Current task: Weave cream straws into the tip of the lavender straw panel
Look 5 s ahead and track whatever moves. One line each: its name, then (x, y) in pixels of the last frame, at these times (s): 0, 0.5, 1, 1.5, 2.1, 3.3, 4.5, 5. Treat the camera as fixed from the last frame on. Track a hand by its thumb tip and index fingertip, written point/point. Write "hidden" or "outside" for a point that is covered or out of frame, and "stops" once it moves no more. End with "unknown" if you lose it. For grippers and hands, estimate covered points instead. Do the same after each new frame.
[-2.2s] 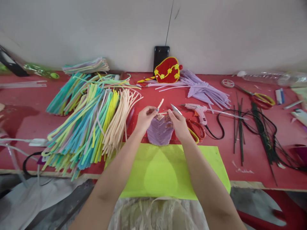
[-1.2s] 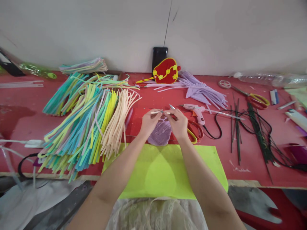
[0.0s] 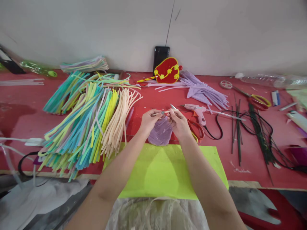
left hand: (163, 113)/(163, 113) (163, 113)/(163, 113) (166, 116)/(166, 116) (165, 116)/(166, 118) (164, 117)/(164, 119) (164, 114)/(162, 118) (164, 115)/(165, 119) (163, 117)/(165, 119)
right hand: (171, 111)/(170, 112) (170, 111)/(169, 113) (171, 109)/(169, 112) (170, 110)/(168, 113) (165, 114)/(165, 116) (168, 113)/(167, 113) (168, 113)/(168, 114) (166, 114)/(167, 116)

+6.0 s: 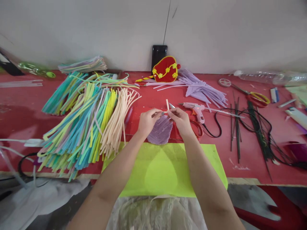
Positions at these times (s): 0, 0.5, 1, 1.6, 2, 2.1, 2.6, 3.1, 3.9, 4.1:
short cream straw: (167, 109) (167, 111) (167, 110) (167, 111) (166, 111) (168, 110) (162, 113) stops
left hand: (162, 113)/(163, 113) (160, 107)/(160, 113) (159, 109)/(158, 113) (158, 110)/(158, 115) (159, 109)/(159, 114) (162, 111)/(161, 112) (159, 108)/(158, 108) (162, 111)/(160, 115) stops
right hand: (167, 111)/(168, 114) (168, 111)/(168, 113) (169, 110)/(170, 113) (168, 111)/(169, 113) (168, 111)/(169, 113) (168, 110)/(169, 113) (163, 113)/(165, 116) (162, 115)/(164, 118) (166, 112)/(165, 116) (168, 110)/(168, 114)

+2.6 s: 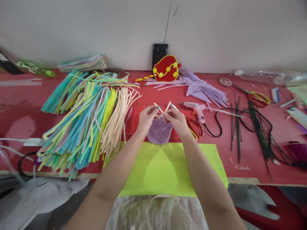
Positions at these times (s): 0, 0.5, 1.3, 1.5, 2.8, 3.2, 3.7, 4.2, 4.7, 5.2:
short cream straw: (163, 112) (163, 112) (162, 113) (164, 113) (171, 110) (170, 111) (170, 110) (167, 110) (164, 110) (160, 111)
left hand: (159, 108)/(159, 108) (163, 110)/(160, 115) (163, 111)/(160, 114) (163, 112)/(162, 115) (170, 114)/(168, 120) (167, 115)/(165, 121) (165, 116)/(165, 121) (165, 114)/(164, 119) (162, 113)/(163, 114) (150, 109)/(151, 107)
right hand: (164, 113)/(166, 116) (163, 115)/(164, 117) (167, 111)/(166, 116) (168, 109)/(168, 114) (171, 110)/(170, 112) (168, 110)/(170, 113) (168, 110)/(169, 113) (166, 111)/(165, 109) (164, 111)/(164, 107) (161, 109)/(166, 101)

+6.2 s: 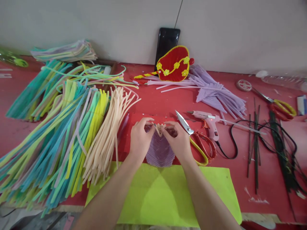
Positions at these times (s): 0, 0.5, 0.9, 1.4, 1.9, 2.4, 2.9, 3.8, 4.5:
short cream straw: (160, 130) (160, 129) (161, 128) (166, 126) (166, 126) (165, 127) stops
left hand: (153, 126)/(154, 122) (153, 126)/(156, 120) (155, 126)/(156, 124) (162, 127)/(161, 122) (160, 126)/(160, 125) (159, 126)/(160, 127) (162, 128)/(161, 127) (160, 126)/(159, 122) (156, 126)/(156, 121)
right hand: (163, 129)/(164, 124) (165, 129)/(163, 125) (165, 127)/(163, 125) (166, 128)/(164, 129) (166, 128)/(165, 130) (166, 127)/(165, 131) (166, 127)/(165, 130) (168, 126)/(167, 128) (166, 126)/(170, 114)

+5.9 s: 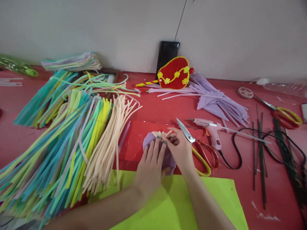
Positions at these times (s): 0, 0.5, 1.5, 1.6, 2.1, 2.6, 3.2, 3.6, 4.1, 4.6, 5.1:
left hand: (168, 165)/(164, 144) (168, 166)/(164, 145) (165, 157)/(165, 142) (165, 156)/(164, 143) (164, 158)/(163, 144) (163, 158)/(162, 142) stops
right hand: (165, 137)/(167, 130) (167, 136)/(168, 131) (166, 136)/(167, 131) (167, 136)/(167, 131) (168, 136)/(169, 130) (170, 137)/(169, 133) (169, 137)/(168, 134) (169, 137)/(168, 134) (169, 137)/(167, 133) (218, 135)/(219, 132) (209, 129)/(214, 132)

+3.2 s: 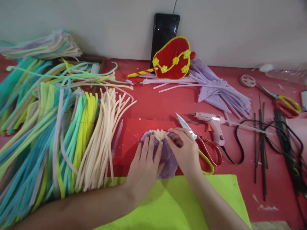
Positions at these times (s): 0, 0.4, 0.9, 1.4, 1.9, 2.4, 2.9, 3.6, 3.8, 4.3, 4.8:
pink hot glue gun: (213, 123) (213, 123) (213, 123) (213, 123) (214, 121) (217, 121) (207, 124) (190, 128) (190, 128) (199, 125) (177, 128)
left hand: (162, 160)/(160, 142) (162, 160)/(160, 142) (162, 160)/(162, 142) (163, 161)/(162, 143) (161, 160)/(161, 143) (153, 152)/(158, 137) (159, 160)/(159, 142) stops
right hand: (168, 136)/(167, 133) (169, 136)/(167, 133) (169, 136)/(166, 132) (224, 132)/(224, 127) (210, 124)/(216, 126) (218, 124)/(221, 128) unknown

